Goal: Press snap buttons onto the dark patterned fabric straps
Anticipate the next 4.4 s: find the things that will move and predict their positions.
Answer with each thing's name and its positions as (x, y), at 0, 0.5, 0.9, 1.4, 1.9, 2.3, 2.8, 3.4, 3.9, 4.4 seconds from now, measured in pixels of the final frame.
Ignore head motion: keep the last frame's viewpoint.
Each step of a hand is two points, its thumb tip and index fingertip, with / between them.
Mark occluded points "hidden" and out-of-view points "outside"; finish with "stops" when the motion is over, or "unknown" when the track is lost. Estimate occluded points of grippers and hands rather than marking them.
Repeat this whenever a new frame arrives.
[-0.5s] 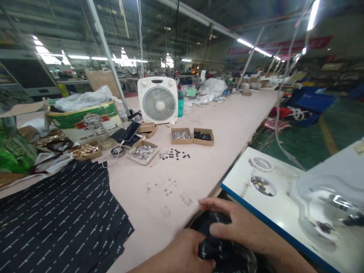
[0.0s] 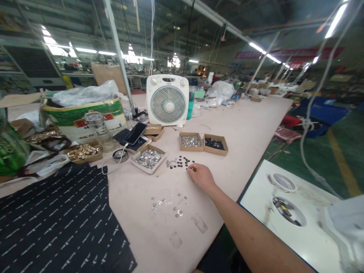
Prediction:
small black snap button: (188, 168) (193, 177) outside outside hidden hidden hidden hidden hidden hidden
right hand: (191, 170)/(188, 171) (196, 179)/(194, 182) outside unknown

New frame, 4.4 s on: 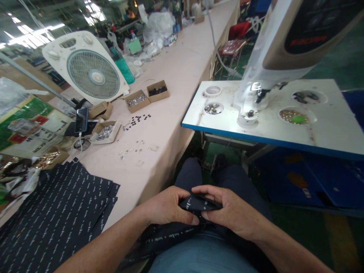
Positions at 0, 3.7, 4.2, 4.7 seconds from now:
dark patterned fabric piece: (193, 212) hidden hidden (242, 161)
right hand: (204, 215)/(191, 193) (259, 104)/(269, 104) (266, 101)/(272, 100) (242, 164)/(238, 137)

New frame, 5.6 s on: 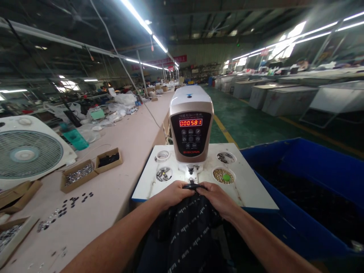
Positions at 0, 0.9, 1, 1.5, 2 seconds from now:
dark patterned fabric piece: (191, 227) (188, 215) stops
left hand: (196, 194)/(195, 196) (189, 180)/(188, 181) (190, 180)/(188, 181) (191, 180)/(189, 180) (189, 178)/(186, 182)
right hand: (196, 188)/(193, 191) (194, 175)/(195, 179) (195, 175)/(195, 180) (194, 174)/(194, 178) (193, 175)/(193, 176)

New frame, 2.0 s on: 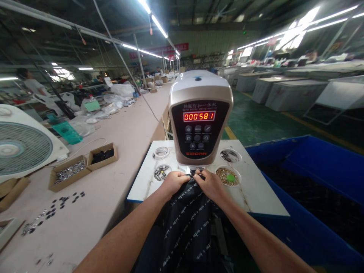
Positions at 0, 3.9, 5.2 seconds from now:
dark patterned fabric piece: (189, 220) outside outside
right hand: (195, 175)/(194, 176) outside unknown

